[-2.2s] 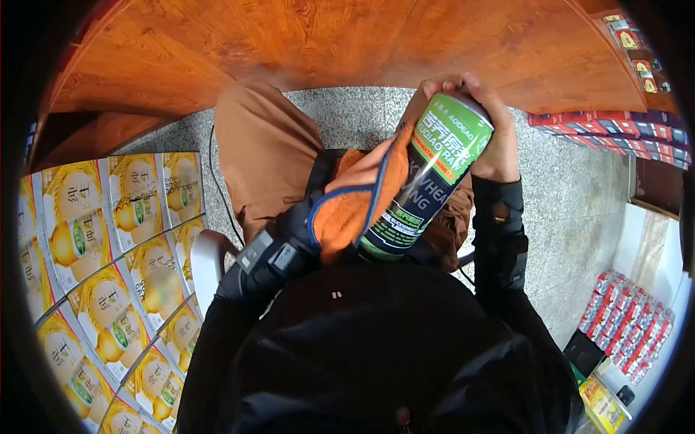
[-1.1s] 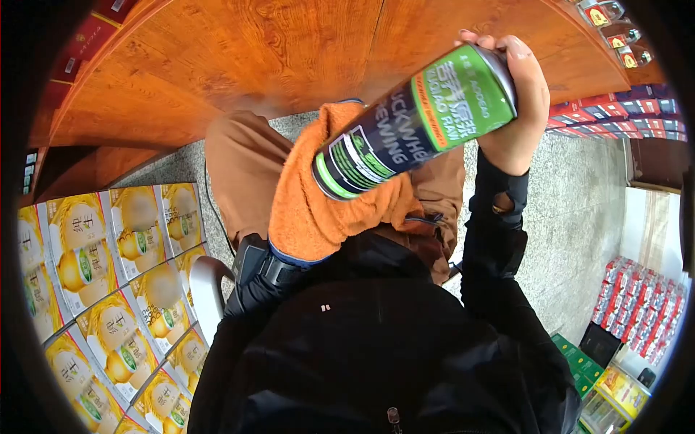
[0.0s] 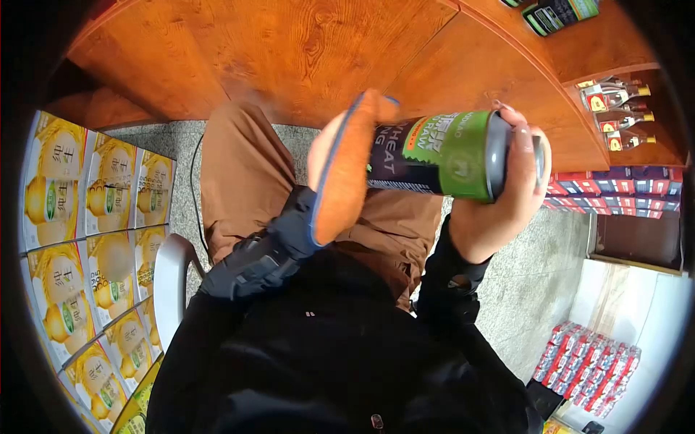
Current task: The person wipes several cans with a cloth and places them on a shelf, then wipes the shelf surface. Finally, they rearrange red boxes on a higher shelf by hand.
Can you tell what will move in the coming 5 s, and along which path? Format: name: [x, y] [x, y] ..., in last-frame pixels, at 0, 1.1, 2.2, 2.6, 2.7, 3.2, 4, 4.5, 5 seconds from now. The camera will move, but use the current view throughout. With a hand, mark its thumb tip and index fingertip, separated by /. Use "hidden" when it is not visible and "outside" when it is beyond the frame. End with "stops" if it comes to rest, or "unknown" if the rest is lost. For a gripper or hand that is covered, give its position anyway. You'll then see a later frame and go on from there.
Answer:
green and black beer can: [429, 155] [444, 194] [400, 185] [364, 191] [358, 183] [352, 155] [361, 180] [376, 161] [387, 146]
orange cloth with blue trim: [347, 168] [337, 188] [367, 207] [330, 208] [328, 202] [317, 178] [344, 105] [341, 148] [368, 154]
left hand: [367, 102]/[393, 111] [380, 141]/[402, 149] [398, 142]/[387, 106] [335, 125]/[381, 138] [325, 118]/[375, 132] [300, 88]/[375, 101] [335, 72]/[358, 33] [332, 83]/[399, 88] [403, 128]/[343, 56]
right hand: [492, 139]/[514, 118] [546, 244]/[542, 198] [439, 139]/[440, 120] [413, 158]/[417, 134] [397, 171]/[403, 159] [339, 232]/[369, 178] [394, 251]/[362, 205] [410, 223]/[359, 200] [359, 214]/[414, 166]

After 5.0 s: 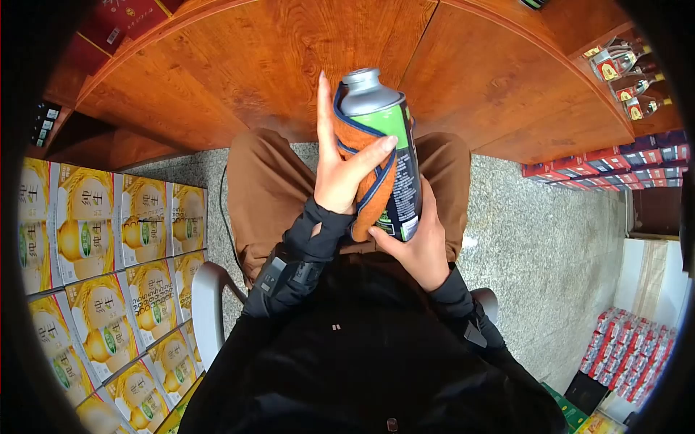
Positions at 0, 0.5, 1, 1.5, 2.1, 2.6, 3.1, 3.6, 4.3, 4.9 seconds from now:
green and black beer can: [388, 161] [378, 183] [370, 186] [394, 173] [426, 139] [372, 71] hidden outside outside outside
orange cloth with blue trim: [366, 174] [338, 163] [338, 173] [374, 178] [388, 199] [342, 185] [326, 134] [328, 150] [339, 149] [336, 145]
left hand: [394, 143]/[327, 80] [354, 111]/[324, 55] [318, 116]/[381, 111] [408, 157]/[353, 89] [423, 208]/[396, 117] [384, 176]/[316, 79] [307, 112]/[311, 98] [316, 132]/[320, 123] [323, 131]/[328, 127] [316, 131]/[322, 126]
right hand: [374, 230]/[423, 175] [378, 254]/[395, 194] [410, 246]/[365, 220] [375, 238]/[401, 190] [397, 226]/[432, 174] [315, 132]/[409, 39] unknown

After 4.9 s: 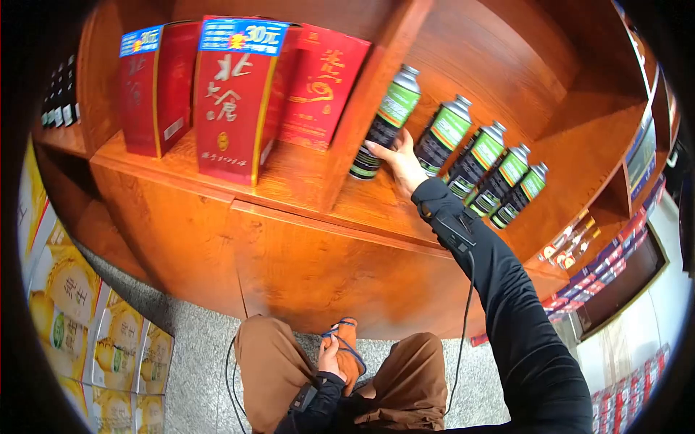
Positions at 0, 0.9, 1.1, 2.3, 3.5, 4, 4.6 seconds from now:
green and black beer can: [386, 123] [457, 359] [432, 380] [446, 403] [433, 405] [436, 408] [428, 393]
orange cloth with blue trim: [346, 350] [393, 346] [442, 359] [430, 374] [402, 379] [420, 370] [410, 388]
left hand: [330, 337]/[332, 332] [384, 346]/[389, 322] [469, 396]/[479, 369] [422, 368]/[422, 332] [405, 359]/[402, 319] [403, 357]/[412, 330] [410, 368]/[406, 339]
right hand: [370, 142]/[399, 129] [454, 380]/[441, 360] [423, 404]/[423, 382] [452, 423]/[419, 419] [438, 424]/[408, 403] [441, 408]/[415, 420] [413, 427]/[414, 391]

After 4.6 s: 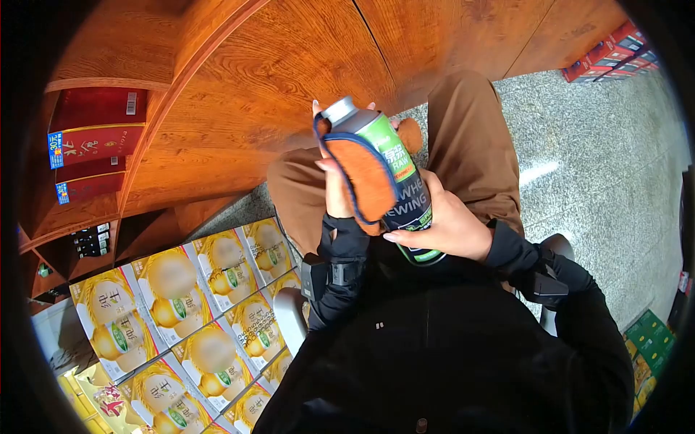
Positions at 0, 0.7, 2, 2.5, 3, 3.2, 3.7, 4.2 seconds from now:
green and black beer can: [393, 182] [414, 190] [451, 178] [464, 171] [451, 168] [456, 169] [418, 177] [424, 143]
orange cloth with blue trim: [363, 179] [407, 194] [437, 210] [418, 206] [404, 209] [418, 216] [397, 155] [358, 214]
left hand: [313, 158]/[335, 108] [420, 187]/[372, 120] [463, 222]/[458, 164] [407, 161]/[461, 168] [436, 177]/[443, 160] [431, 176]/[432, 130] [358, 86]/[394, 54] [359, 166]/[397, 158]
right hand: [395, 241]/[407, 174] [459, 107]/[442, 116] [463, 103]/[456, 106] [507, 80]/[476, 81] [494, 66]/[464, 74] [485, 63]/[461, 80] [418, 101]/[399, 77] [513, 18]/[467, 26]

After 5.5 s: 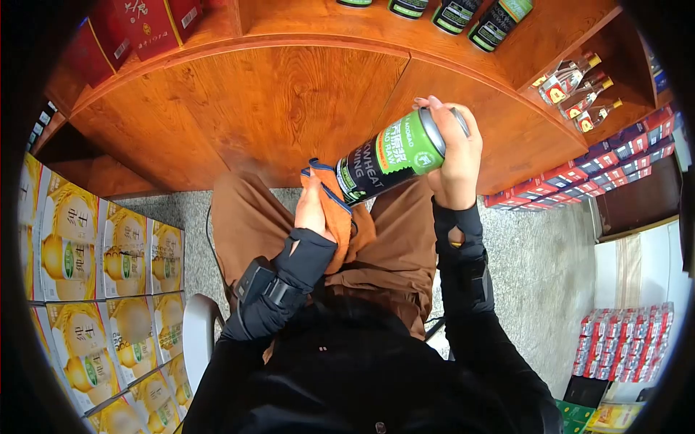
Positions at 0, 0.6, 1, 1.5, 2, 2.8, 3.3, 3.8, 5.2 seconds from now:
green and black beer can: [354, 2] [354, 2] [354, 2] [354, 2] [354, 2] [354, 2] [354, 2] [354, 2] outside
green and black beer can: [393, 157] [402, 129] [411, 135] [391, 120] [353, 69] outside outside stops
orange cloth with blue trim: [339, 217] [288, 134] [319, 159] [325, 178] [314, 171] [300, 190] [300, 191] [305, 197] [312, 211]
left hand: [315, 172]/[331, 166] [333, 130]/[309, 86] [387, 151]/[392, 114] [296, 113]/[325, 112] [275, 122]/[318, 104] [278, 172]/[293, 165] [281, 174]/[294, 168] [287, 177]/[300, 173] [297, 189]/[304, 196]
right hand: [435, 107]/[434, 108] [466, 117]/[466, 101] [471, 112]/[468, 96] [490, 65]/[468, 63] [305, 110]/[354, 53] outside outside outside outside

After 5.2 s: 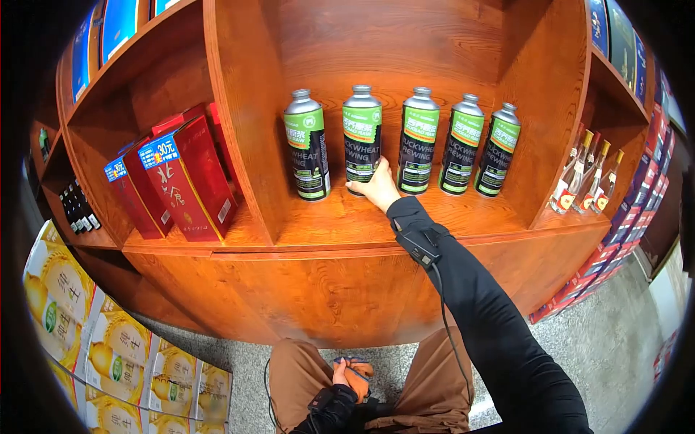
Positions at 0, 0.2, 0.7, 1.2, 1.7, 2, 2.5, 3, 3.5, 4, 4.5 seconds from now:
right hand: [347, 184]/[375, 156] [347, 186]/[379, 159] [409, 162]/[439, 147] [394, 177]/[435, 161] [401, 171]/[433, 158] [458, 162]/[481, 161] [434, 173]/[474, 160] [435, 176]/[469, 163] [489, 169]/[511, 172] [480, 181]/[509, 175] [474, 179]/[500, 170]

